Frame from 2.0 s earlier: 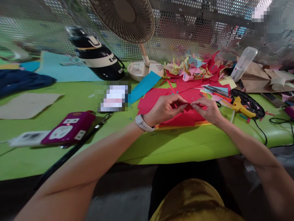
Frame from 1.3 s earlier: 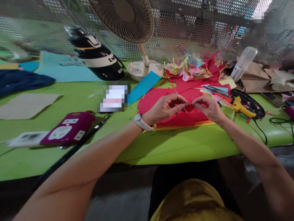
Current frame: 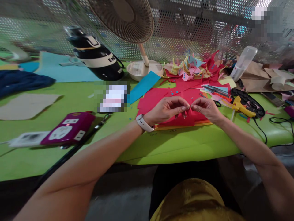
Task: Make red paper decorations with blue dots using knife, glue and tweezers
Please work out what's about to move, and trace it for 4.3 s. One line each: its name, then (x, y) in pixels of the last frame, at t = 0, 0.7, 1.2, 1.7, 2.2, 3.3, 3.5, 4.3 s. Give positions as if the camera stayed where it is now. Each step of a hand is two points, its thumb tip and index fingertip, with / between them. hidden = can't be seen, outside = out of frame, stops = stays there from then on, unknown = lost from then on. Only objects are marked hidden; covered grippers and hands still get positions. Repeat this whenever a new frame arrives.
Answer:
folded red paper piece: (190, 109) (190, 109) (190, 109) (190, 106) (194, 100) (190, 102) (188, 103) (185, 105)
left hand: (190, 109)/(189, 109) (191, 109)/(189, 110) (191, 110)/(188, 110) (190, 105)/(187, 95) (191, 107)/(193, 101) (183, 98)/(183, 100) (182, 98)/(181, 100) (184, 99)/(184, 100)
right hand: (191, 107)/(192, 108) (191, 108)/(192, 109) (190, 108)/(191, 110) (192, 103)/(192, 105) (191, 105)/(187, 107) (203, 94)/(204, 98) (199, 107)/(201, 107) (190, 112)/(186, 111)

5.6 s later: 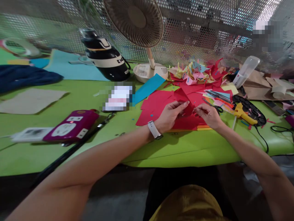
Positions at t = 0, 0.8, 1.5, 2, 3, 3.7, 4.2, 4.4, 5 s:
left hand: (190, 103)/(189, 105) (194, 109)/(194, 107) (194, 111)/(194, 108) (192, 110)/(191, 109) (192, 105)/(188, 106) (191, 105)/(188, 106) (190, 105)/(188, 106) (191, 104)/(187, 105) (189, 103)/(187, 103)
right hand: (194, 109)/(194, 113) (193, 108)/(200, 111) (192, 109)/(200, 112) (191, 110)/(199, 113) (190, 111)/(192, 117) (189, 114)/(192, 121) (189, 114)/(191, 121) (189, 114)/(193, 120) (193, 110)/(196, 118)

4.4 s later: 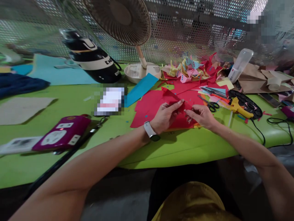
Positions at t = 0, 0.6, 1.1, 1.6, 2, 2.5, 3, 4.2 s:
folded red paper piece: (174, 99) (179, 99) (180, 98) (184, 98) (187, 102) (182, 101) (185, 105) (187, 109)
left hand: (185, 102)/(182, 103) (183, 101)/(181, 101) (183, 100)/(182, 100) (183, 102)/(181, 96) (180, 97)/(184, 100) (185, 105)/(181, 102) (182, 103)/(181, 100) (180, 111)/(177, 109)
right hand: (183, 112)/(189, 118) (187, 108)/(192, 116) (190, 104)/(193, 111) (191, 104)/(192, 107) (199, 98)/(196, 99) (191, 104)/(192, 101) (192, 103)/(194, 106) unknown

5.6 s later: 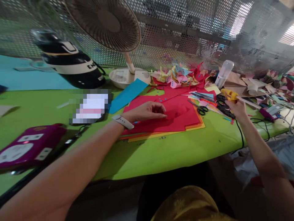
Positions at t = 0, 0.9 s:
folded red paper piece: (175, 111) (169, 115)
yellow hot glue gun: (230, 95) (188, 111)
right hand: (225, 101)/(227, 99) (180, 119)/(182, 117)

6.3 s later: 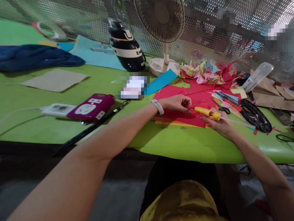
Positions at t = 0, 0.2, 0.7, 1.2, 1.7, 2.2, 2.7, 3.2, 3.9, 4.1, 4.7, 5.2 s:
folded red paper piece: (195, 112) (198, 109) (198, 111) (194, 111) (193, 96) (188, 87) (184, 91) (194, 108) (195, 111) (196, 111) (196, 111) (194, 97)
yellow hot glue gun: hidden (224, 103) (257, 115) (253, 118) hidden hidden hidden (255, 116) stops
left hand: (191, 115)/(186, 108) (190, 115)/(186, 108) (189, 114)/(190, 108) (184, 112)/(188, 110) (183, 97)/(184, 95) (178, 88)/(178, 85) (175, 91)/(175, 88) (182, 109)/(183, 108) (184, 112)/(187, 112) (185, 113)/(187, 112) (186, 114)/(188, 113) (186, 99)/(186, 97)

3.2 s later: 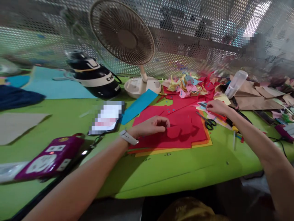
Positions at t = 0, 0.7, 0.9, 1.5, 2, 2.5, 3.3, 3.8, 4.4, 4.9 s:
folded red paper piece: (178, 127) (180, 130) (181, 130) (181, 130) (175, 119) (162, 108) (175, 122) (180, 126) (179, 125) (178, 129)
metal tweezers: (209, 111) (209, 111) (209, 111) (209, 111) (209, 111) (209, 111) (209, 111) (209, 111) (208, 101) (188, 103)
left hand: (166, 132)/(167, 130) (168, 134)/(171, 133) (169, 135)/(172, 133) (171, 136)/(173, 133) (167, 123)/(167, 120) (152, 110)/(151, 107) (164, 125)/(164, 122) (170, 131)/(170, 128) (169, 130)/(170, 128) (170, 134)/(170, 132)
right hand: (208, 109)/(207, 110) (197, 108)/(196, 108) (205, 104)/(205, 104) (204, 108)/(203, 109) (208, 107)/(207, 107) (215, 105)/(215, 106) (222, 107)/(221, 107) (213, 107)/(213, 106) (209, 96)/(207, 94) (186, 103)/(187, 101)

